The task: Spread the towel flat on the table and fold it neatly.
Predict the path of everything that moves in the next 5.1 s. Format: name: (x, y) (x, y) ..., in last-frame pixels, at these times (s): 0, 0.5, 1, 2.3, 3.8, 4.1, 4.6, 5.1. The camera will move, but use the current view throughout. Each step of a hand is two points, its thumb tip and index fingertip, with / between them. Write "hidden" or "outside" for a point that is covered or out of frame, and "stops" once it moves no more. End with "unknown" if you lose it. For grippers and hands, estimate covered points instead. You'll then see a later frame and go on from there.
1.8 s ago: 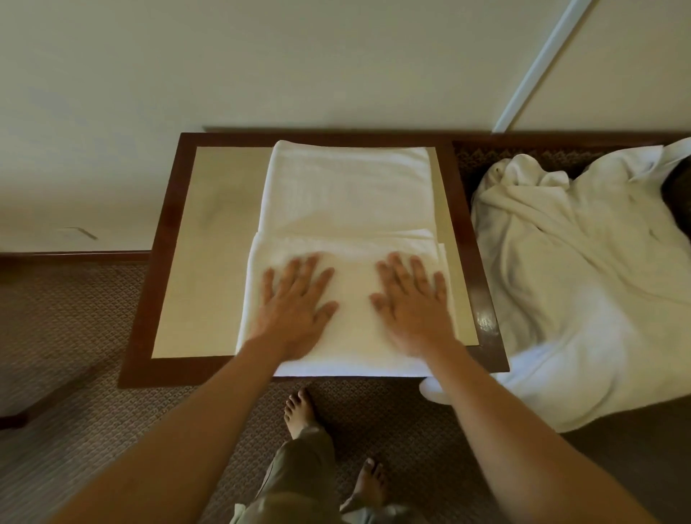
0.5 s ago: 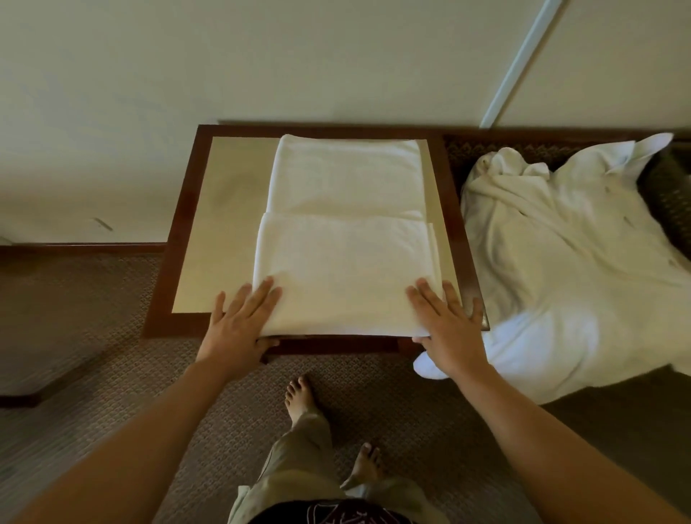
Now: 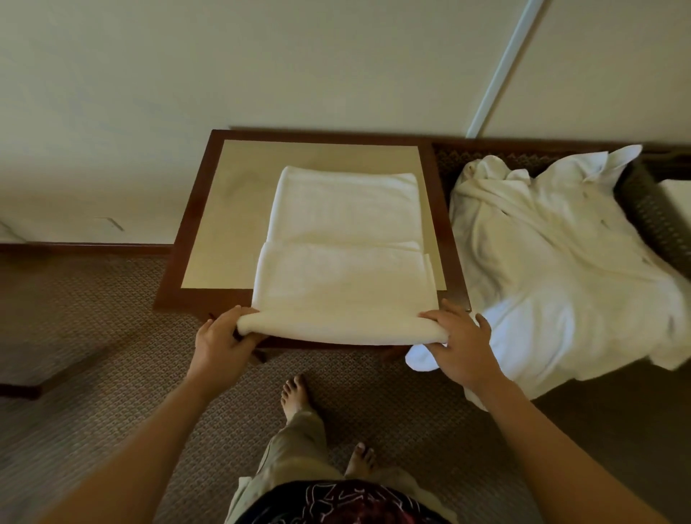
white hotel towel with gold lettering: (345, 259) (341, 283) (337, 245) (287, 213) (292, 208) (293, 211) (302, 217) (303, 214)
left hand: (261, 331)/(264, 313) (231, 280)/(230, 287) (252, 187)/(250, 216) (260, 196)/(242, 212) (272, 212)/(243, 208) (274, 210)/(240, 200) (264, 162)/(239, 173) (259, 160)/(241, 163)
right hand: (425, 342)/(418, 318) (441, 304)/(444, 290) (418, 205)/(417, 208) (327, 204)/(336, 248) (321, 207)/(342, 220) (338, 198)/(349, 221) (319, 156)/(336, 172) (314, 159)/(338, 184)

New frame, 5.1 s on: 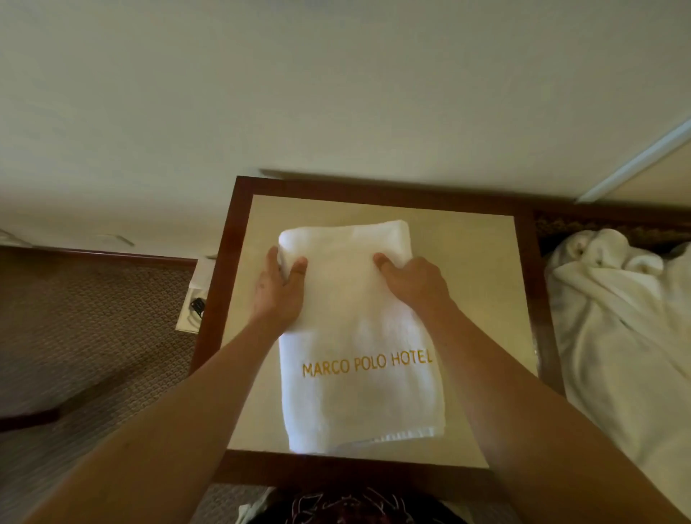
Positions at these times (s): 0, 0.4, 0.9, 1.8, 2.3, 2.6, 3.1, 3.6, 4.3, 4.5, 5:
white hotel towel with gold lettering: (356, 333) (354, 338) (351, 356) (355, 361) (361, 382) (426, 424) outside outside outside outside outside
left hand: (301, 257)/(275, 247) (324, 357)/(298, 356) (318, 367)/(285, 352) (319, 377)/(283, 341) (337, 409)/(311, 367) (405, 435)/(379, 382) outside/(661, 503) outside outside outside outside
right hand: (376, 252)/(402, 277) (374, 345)/(397, 355) (401, 363)/(432, 357) (374, 379)/(415, 379) (384, 413)/(395, 403) (457, 466)/(467, 449) outside outside outside outside outside

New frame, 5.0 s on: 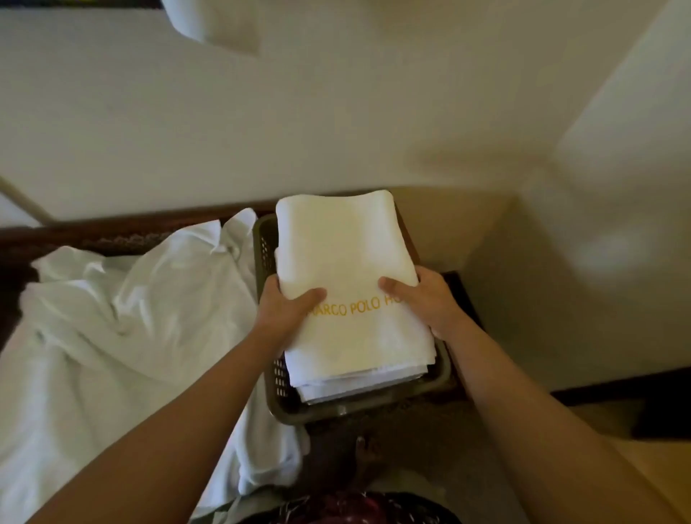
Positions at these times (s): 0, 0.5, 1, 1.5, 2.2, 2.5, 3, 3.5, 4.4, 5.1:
white hotel towel with gold lettering: (350, 290) (346, 305) (346, 308) (337, 298) stops
white towel: (135, 351) (135, 351) (135, 351) (135, 351) (135, 351) (149, 371) (64, 438) outside outside outside
left hand: (326, 291)/(293, 281) (329, 346)/(303, 341) (319, 349)/(300, 339) (285, 355)/(278, 342) (145, 306)/(147, 292) (145, 294)/(143, 289) (73, 410)/(55, 401) outside outside outside
right hand: (382, 282)/(387, 279) (395, 329)/(399, 328) (388, 338)/(394, 337) (353, 339)/(348, 302) (195, 297)/(204, 278) (177, 309)/(194, 290) (116, 375)/(124, 352) outside outside unknown

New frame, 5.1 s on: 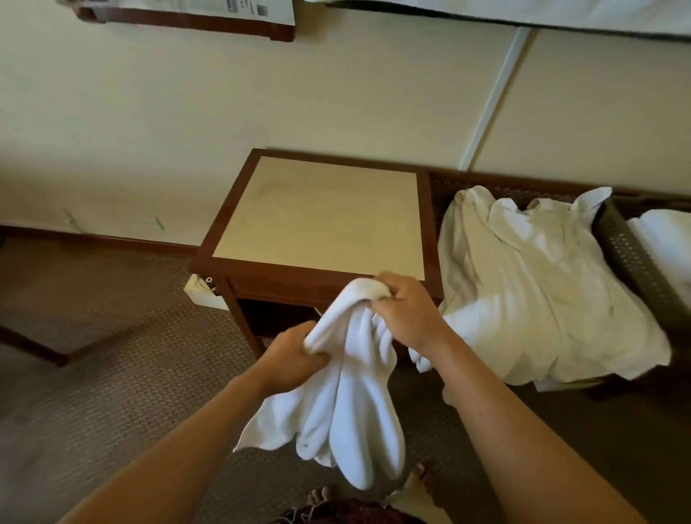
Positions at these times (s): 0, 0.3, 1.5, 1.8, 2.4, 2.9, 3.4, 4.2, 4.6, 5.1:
white towel: (343, 378) (348, 362) (365, 344) (376, 352) (373, 389) (362, 370) (344, 394) (350, 415) (340, 408) (352, 403)
left hand: (325, 357)/(323, 347) (279, 340)/(283, 357) (342, 371)/(331, 359) (356, 371)/(349, 348) (340, 388)/(347, 361) (307, 402)/(307, 397) (342, 386)/(328, 388) (339, 362)/(345, 335) (345, 357)/(355, 365) (353, 370)/(365, 344)
right hand: (373, 302)/(371, 309) (389, 297)/(409, 266) (370, 282)/(362, 284) (388, 289)/(380, 292) (390, 298)/(383, 300) (424, 277)/(422, 282) (372, 380)/(379, 325) (375, 382)/(372, 342) (371, 372)/(379, 356) (375, 342)/(372, 345)

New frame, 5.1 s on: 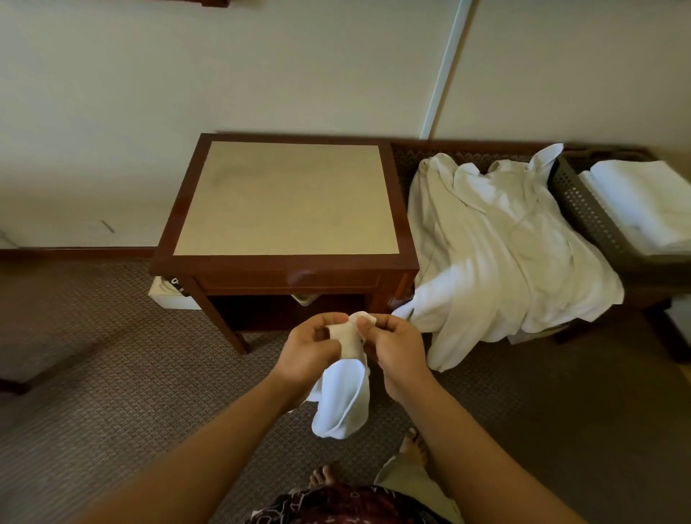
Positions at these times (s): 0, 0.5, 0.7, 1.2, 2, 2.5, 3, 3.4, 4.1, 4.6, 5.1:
white towel: (342, 384) (344, 386) (345, 390) (341, 397) (365, 378) (361, 380) (338, 373) (343, 369) (345, 390) (350, 368) (373, 370)
left hand: (339, 351)/(347, 324) (347, 328)/(348, 338) (347, 326)/(348, 335) (348, 333)/(348, 339) (346, 345)/(356, 342) (350, 365)/(362, 371) (300, 346)/(301, 342) (296, 346)/(304, 347) (366, 331)/(361, 336) (279, 374)/(284, 374) (277, 330)/(259, 296)
right hand: (358, 320)/(355, 324) (356, 329)/(349, 330) (363, 327)/(348, 325) (354, 333)/(350, 329) (371, 316)/(362, 313) (362, 324)/(353, 319) (366, 310)/(359, 304) (358, 312)/(351, 306) (347, 350)/(339, 322) (366, 321)/(382, 325) (377, 331)/(403, 338)

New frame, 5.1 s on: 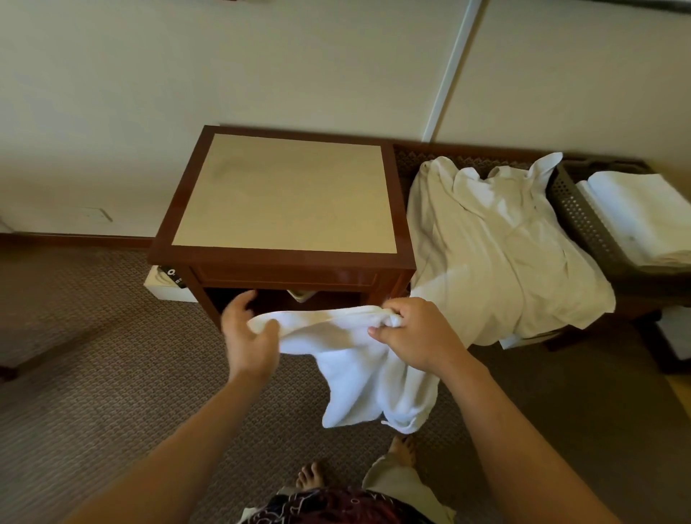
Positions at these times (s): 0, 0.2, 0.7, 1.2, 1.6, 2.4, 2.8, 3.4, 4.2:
white towel: (367, 365) (379, 385) (357, 359) (333, 344) (320, 329) (312, 323) (321, 280) (332, 193) (326, 182)
left hand: (273, 323)/(257, 288) (359, 327)/(369, 295) (269, 323)/(279, 324) (229, 321)/(243, 316) (223, 262)/(231, 254) (220, 264)/(232, 259) (246, 216)/(252, 219) (293, 121)/(289, 124) (297, 122)/(293, 129)
right hand: (372, 327)/(397, 334) (363, 328)/(379, 338) (426, 243)/(437, 267) (420, 269)/(407, 258) (446, 285)/(438, 279) (430, 280)/(434, 272) (428, 241)/(428, 236) (415, 137)/(414, 141) (355, 133)/(356, 125)

